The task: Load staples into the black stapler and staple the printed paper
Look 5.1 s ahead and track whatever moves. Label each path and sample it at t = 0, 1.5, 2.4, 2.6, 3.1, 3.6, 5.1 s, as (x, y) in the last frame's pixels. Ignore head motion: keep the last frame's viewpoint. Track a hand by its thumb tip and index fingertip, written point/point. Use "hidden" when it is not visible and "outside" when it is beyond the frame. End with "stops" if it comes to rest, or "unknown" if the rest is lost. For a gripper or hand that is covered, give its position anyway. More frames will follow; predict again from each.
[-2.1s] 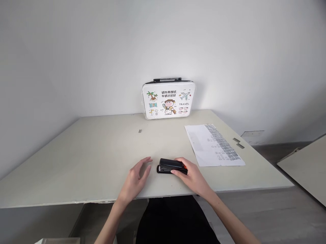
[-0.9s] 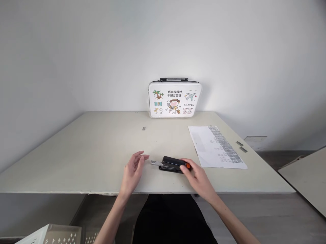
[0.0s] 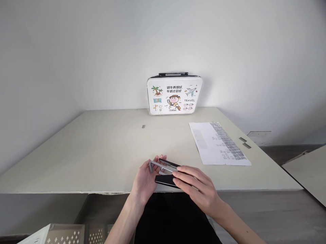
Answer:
black stapler: (172, 175) (153, 145) (141, 127) stops
strip of staples: (152, 167) hidden hidden (141, 169) (207, 146) (258, 151) (251, 150)
left hand: (153, 160)/(158, 158) (140, 155)/(140, 153) (135, 155)/(144, 150) (138, 153)/(149, 150) (134, 153)/(143, 147) (138, 154)/(142, 150) (138, 155)/(140, 152)
right hand: (181, 183)/(171, 183) (158, 147)/(159, 142) (141, 172)/(137, 162) (141, 172)/(139, 167) (209, 151)/(208, 146) (251, 149)/(253, 146) (213, 159)/(211, 150)

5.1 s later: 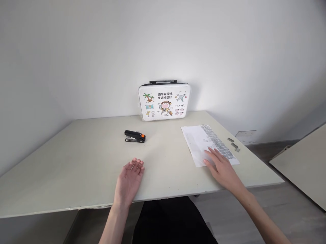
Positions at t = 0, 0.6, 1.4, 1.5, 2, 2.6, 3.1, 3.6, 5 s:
black stapler: (135, 136) (135, 136) (135, 136) (135, 136) (135, 136) (135, 136) (135, 136) (135, 136) (192, 162)
printed paper: (207, 144) (193, 156) (152, 172) (145, 170) (133, 172) stops
left hand: (133, 163)/(135, 160) (135, 144)/(136, 141) (122, 138)/(125, 136) (121, 138)/(124, 137) (123, 152)/(121, 145) (120, 151)/(119, 145) (118, 151)/(118, 146) (119, 148)/(118, 143) (185, 166)/(184, 161)
right hand: (206, 162)/(204, 153) (192, 181)/(190, 167) (173, 190)/(169, 174) (166, 189)/(162, 175) (184, 164)/(180, 159) (193, 164)/(189, 165) (193, 164)/(188, 165) (192, 164)/(188, 166) (201, 156)/(193, 158)

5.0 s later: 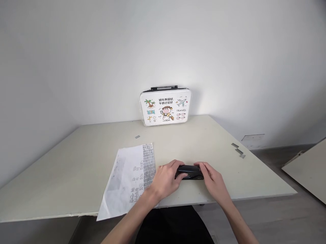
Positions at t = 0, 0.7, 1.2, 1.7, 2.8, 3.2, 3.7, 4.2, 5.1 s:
strip of staples: (138, 136) (138, 136) (138, 136) hidden (169, 172) hidden hidden hidden hidden
left hand: (185, 174)/(185, 168) (178, 175)/(175, 175) (165, 173)/(163, 170) (139, 137)/(137, 136) (170, 173)/(172, 172) (170, 176)/(171, 174) (171, 179)/(172, 175) (178, 179)/(175, 169) (143, 216)/(149, 179)

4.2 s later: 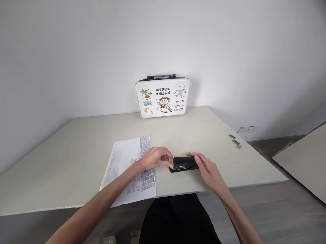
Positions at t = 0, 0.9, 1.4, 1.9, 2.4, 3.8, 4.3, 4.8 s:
black stapler: (185, 163) (185, 165) (185, 166) (185, 165) (186, 165) (184, 166) (180, 167) (180, 168)
printed paper: (129, 169) (130, 168) (140, 162) (147, 160) (147, 160) (157, 158) stops
left hand: (174, 170)/(171, 161) (139, 207)/(145, 172) (156, 190)/(155, 162) (164, 189)/(165, 163) (162, 191)/(169, 173) (176, 180)/(175, 159) (179, 178)/(177, 157) (179, 178)/(178, 160)
right hand: (196, 156)/(188, 154) (196, 157)/(189, 156) (195, 159)/(187, 158) (195, 159)/(188, 159) (195, 158)/(188, 158) (181, 147)/(178, 150) (168, 149)/(168, 151) (167, 150)/(167, 153)

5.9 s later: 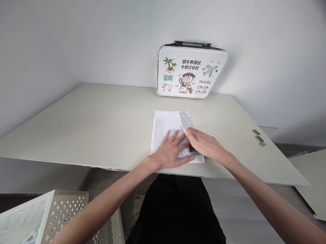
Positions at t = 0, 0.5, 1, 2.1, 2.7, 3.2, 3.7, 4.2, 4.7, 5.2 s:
black stapler: (195, 149) (195, 149) (207, 148) (212, 143) (224, 136) (224, 136) (187, 138) (171, 140) stops
printed paper: (176, 136) (176, 136) (176, 136) (165, 137) (212, 132) (230, 134) stops
left hand: (195, 159)/(194, 142) (195, 160)/(195, 142) (195, 160)/(190, 133) (147, 154)/(149, 133) (207, 150)/(197, 130) (199, 151)/(198, 133) (158, 140)/(158, 129) (149, 136)/(149, 129) (149, 136)/(149, 129) (144, 131)/(146, 128)
right hand: (186, 130)/(182, 134) (185, 130)/(182, 134) (183, 135)/(180, 128) (217, 148)/(217, 146) (231, 142)/(228, 140) (231, 143)/(228, 141) (195, 141)/(193, 138) (177, 143)/(176, 139) (187, 136)/(177, 135) (176, 144)/(176, 139)

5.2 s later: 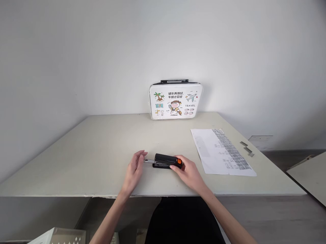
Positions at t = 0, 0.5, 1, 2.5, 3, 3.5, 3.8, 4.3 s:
black stapler: (168, 161) (166, 173) (175, 165) (151, 131) stops
strip of staples: hidden hidden hidden (140, 168) (204, 153) (254, 158) stops
left hand: (143, 156)/(145, 153) (145, 157)/(153, 153) (145, 158)/(148, 154) (134, 160)/(139, 154) (135, 160)/(139, 154) stops
right hand: (172, 165)/(172, 161) (178, 177)/(168, 178) (191, 172)/(181, 167) (141, 169)/(141, 166) (206, 156)/(204, 155) (250, 156)/(251, 157) (207, 167)/(204, 169) (185, 171)/(184, 176)

